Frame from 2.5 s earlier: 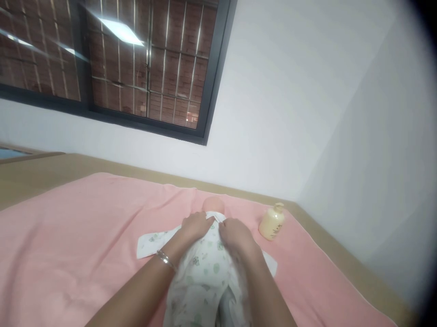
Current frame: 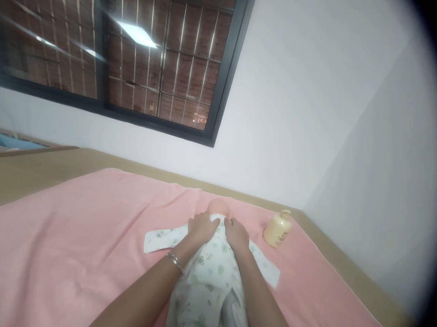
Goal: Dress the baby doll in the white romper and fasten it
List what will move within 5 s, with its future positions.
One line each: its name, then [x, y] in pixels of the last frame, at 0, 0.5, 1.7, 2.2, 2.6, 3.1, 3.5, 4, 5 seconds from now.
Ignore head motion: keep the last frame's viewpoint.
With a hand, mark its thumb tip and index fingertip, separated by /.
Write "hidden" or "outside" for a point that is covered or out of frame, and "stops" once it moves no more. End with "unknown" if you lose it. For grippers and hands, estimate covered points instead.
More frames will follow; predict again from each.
baby doll in white patterned romper: [212, 264] [211, 264] [212, 263] [212, 264] [212, 263] [213, 260] [213, 258] [213, 258] [215, 256]

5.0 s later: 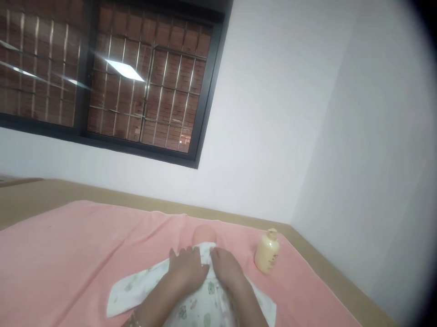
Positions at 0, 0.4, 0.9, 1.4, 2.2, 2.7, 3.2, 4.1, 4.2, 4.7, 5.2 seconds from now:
baby doll in white patterned romper: [202, 302] [201, 305] [198, 311] [199, 312] [197, 315] [200, 316] stops
left hand: [207, 261]/[200, 252] [203, 250]/[197, 252] [206, 250]/[197, 252] [208, 254]/[198, 254] [206, 250]/[197, 254] [205, 249]/[197, 254] [205, 249]/[197, 254] [204, 249]/[197, 254] [205, 249]/[197, 254] [208, 259]/[199, 259] [203, 252]/[197, 256]

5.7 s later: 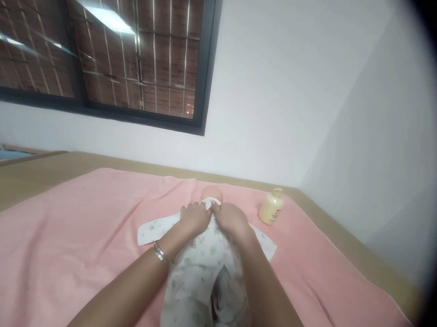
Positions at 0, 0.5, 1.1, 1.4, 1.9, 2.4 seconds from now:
right hand: [215, 200]/[218, 216] [216, 200]/[218, 214] [215, 206]/[217, 218] [216, 203]/[218, 212] [214, 210]/[216, 216] [222, 203]/[222, 212]

